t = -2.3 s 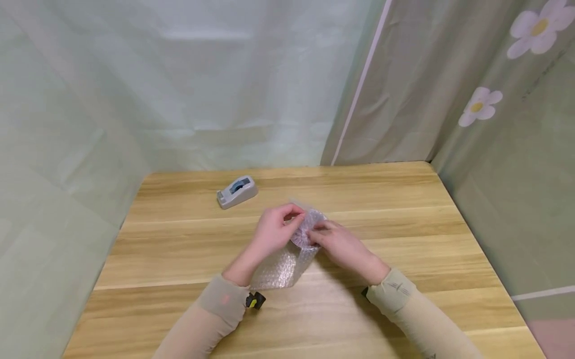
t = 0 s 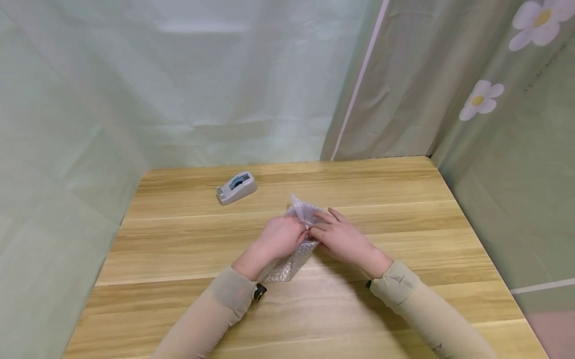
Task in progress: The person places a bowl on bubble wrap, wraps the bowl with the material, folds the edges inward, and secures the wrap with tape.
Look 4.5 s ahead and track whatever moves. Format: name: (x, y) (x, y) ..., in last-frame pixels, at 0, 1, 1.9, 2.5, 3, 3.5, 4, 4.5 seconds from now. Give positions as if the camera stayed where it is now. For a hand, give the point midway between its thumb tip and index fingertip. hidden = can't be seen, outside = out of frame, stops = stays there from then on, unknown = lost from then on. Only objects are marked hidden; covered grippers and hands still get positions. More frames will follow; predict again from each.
bubble wrap sheet: (300, 244) (298, 243) (295, 237) (294, 238) (296, 237) (300, 232) stops
left hand: (295, 235) (290, 238) (250, 282) (250, 282) (262, 272) (276, 245) (282, 231) (285, 222)

